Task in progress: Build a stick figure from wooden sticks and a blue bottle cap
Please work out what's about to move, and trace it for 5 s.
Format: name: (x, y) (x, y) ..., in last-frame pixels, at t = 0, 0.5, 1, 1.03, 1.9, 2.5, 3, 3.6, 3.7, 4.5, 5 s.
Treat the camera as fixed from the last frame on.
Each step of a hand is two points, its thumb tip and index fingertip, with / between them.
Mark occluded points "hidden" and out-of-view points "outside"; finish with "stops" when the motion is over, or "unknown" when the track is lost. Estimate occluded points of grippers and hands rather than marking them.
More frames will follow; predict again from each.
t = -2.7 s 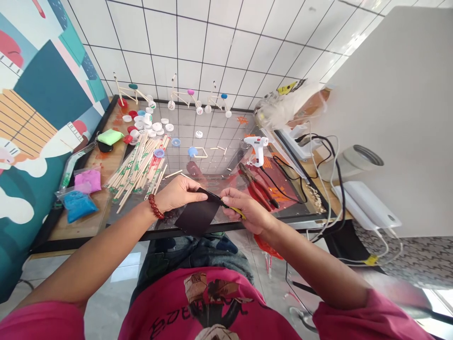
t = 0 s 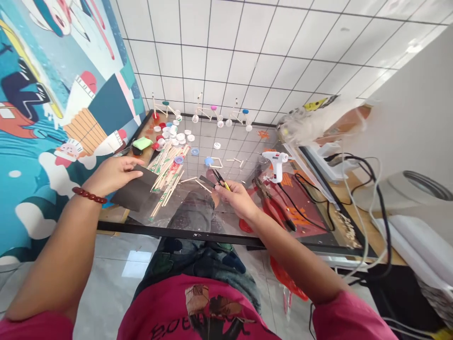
black paper sheet: (134, 189) (125, 188) (119, 181) stops
yellow-handled scissors: (223, 183) (227, 183) (239, 172) (242, 171) (235, 175) (236, 176) (233, 177) (227, 179) (227, 179) (230, 186) (229, 186)
narrow black paper strip: (207, 181) (211, 178) (219, 165) (218, 164) (221, 169) (226, 172) (223, 173) (221, 176) stops
left hand: (144, 174)/(145, 166) (134, 159)/(134, 150) (222, 161)/(216, 165) (220, 160)/(214, 164) (221, 167)/(215, 166) (227, 173)/(226, 170) (226, 173)/(222, 173) (223, 171)/(216, 174) (223, 171)/(217, 174) stops
right hand: (215, 186)/(219, 193) (221, 182)/(222, 187) (233, 169)/(234, 178) (235, 168)/(235, 176) (225, 177)/(229, 183) (229, 180)/(231, 183) (230, 176)/(228, 182) (230, 175)/(226, 186) stops

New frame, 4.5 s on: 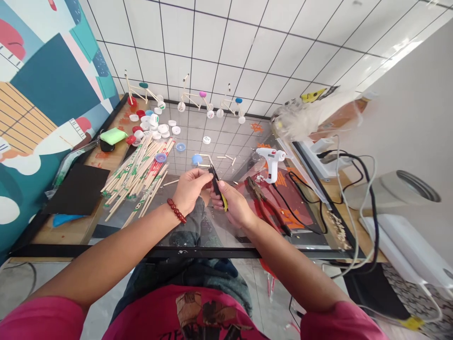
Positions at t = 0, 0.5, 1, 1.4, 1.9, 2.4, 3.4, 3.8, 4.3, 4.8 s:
yellow-handled scissors: (221, 191) (219, 191) (219, 190) (219, 191) (242, 182) (209, 213) (213, 219) stops
narrow black paper strip: (214, 182) (214, 182) (215, 180) (215, 181) (212, 174) (180, 154) (177, 155) (177, 158) (175, 159) (156, 141)
short wooden stick: (193, 192) (193, 192) (193, 192) (193, 192) (193, 192) (193, 192) (191, 188) (200, 180) (196, 191) (198, 193)
left hand: (217, 174)/(209, 180) (218, 174)/(210, 181) (217, 174)/(210, 180) (218, 175)/(211, 181) (213, 170)/(207, 173) (187, 155)/(180, 151) (183, 151)/(178, 145) (185, 159)/(179, 146) (187, 161)/(180, 149) (166, 140)/(156, 139)
right hand: (218, 180)/(213, 191) (217, 180)/(213, 192) (217, 180)/(214, 192) (216, 180)/(216, 192) (241, 174)/(232, 177) (202, 217)/(204, 209) (195, 196)/(200, 192) (208, 185)/(206, 185) (205, 191)/(203, 192) (216, 180)/(211, 180)

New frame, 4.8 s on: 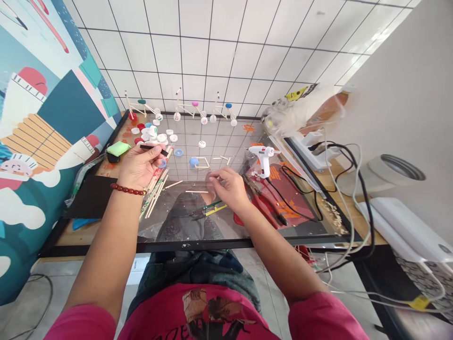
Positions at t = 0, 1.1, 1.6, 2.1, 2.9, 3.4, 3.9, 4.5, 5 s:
narrow black paper strip: (156, 149) (172, 166) hidden hidden (182, 192) stops
short wooden stick: (197, 192) (198, 192) (198, 183) (200, 173) (202, 186) stops
short wooden stick: (173, 184) (178, 166) (158, 153) (197, 175) (196, 174) (206, 169) (206, 169) (203, 172) (194, 167)
left hand: (164, 147)/(156, 147) (180, 168)/(176, 168) (165, 155)/(160, 151) (201, 175)/(195, 173) (200, 172)/(198, 167) (198, 180)/(192, 178) (188, 200)/(187, 199) (186, 191)/(189, 194) (196, 162)/(195, 165)
right hand: (211, 179)/(207, 180) (209, 185)/(207, 186) (208, 187)/(207, 189) (205, 179)/(202, 178) (204, 190)/(202, 187) (210, 175)/(209, 177) stops

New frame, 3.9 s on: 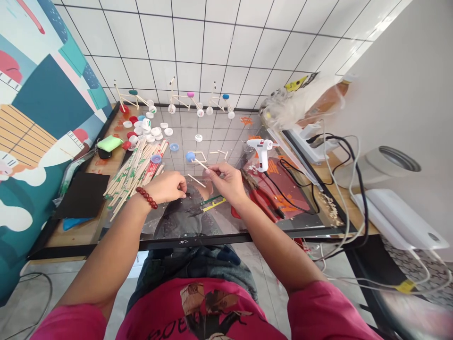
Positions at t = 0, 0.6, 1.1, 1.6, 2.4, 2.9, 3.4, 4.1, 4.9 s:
short wooden stick: (202, 164) (199, 167) (189, 162) (169, 151) (183, 154) (184, 157) stops
white hot glue gun: (260, 150) (260, 150) (260, 150) (260, 146) (222, 154) stops
left hand: (185, 196)/(183, 195) (183, 187)/(186, 190) (192, 156)/(191, 160) (176, 149)/(178, 148) (189, 157)/(188, 161) stops
right hand: (208, 171)/(205, 173) (206, 173)/(205, 175) (206, 170)/(204, 173) (252, 154)/(260, 151) (217, 162)/(216, 160) stops

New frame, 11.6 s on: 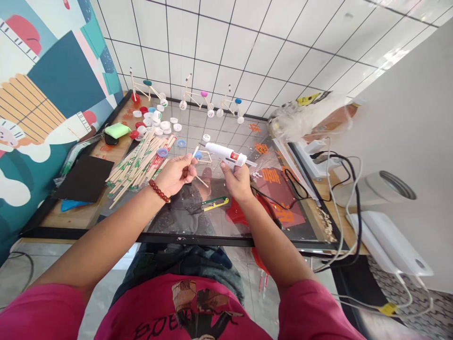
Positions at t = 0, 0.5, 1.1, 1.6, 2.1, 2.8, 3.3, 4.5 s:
narrow black paper strip: (184, 183) (184, 183) (184, 183) (184, 183) (185, 182) (193, 163) (191, 163) (193, 166)
short wooden stick: (194, 155) (192, 154) (193, 151) (200, 153) (215, 154) (206, 161) stops
white hot glue gun: (226, 155) (263, 140) (263, 151) stops
left hand: (194, 152)/(195, 163) (196, 153)/(195, 159) (198, 156)/(197, 156) (204, 162)/(192, 160) (179, 184)/(179, 182) (194, 170)/(197, 168) (200, 161)/(198, 159) (201, 165)/(200, 161)
right hand: (221, 163)/(220, 161) (254, 148)/(257, 140) (260, 165)/(265, 160) (196, 159)/(192, 158) (210, 158)/(208, 159) (211, 161)/(207, 162) (208, 165)/(203, 165) (207, 165)/(203, 165)

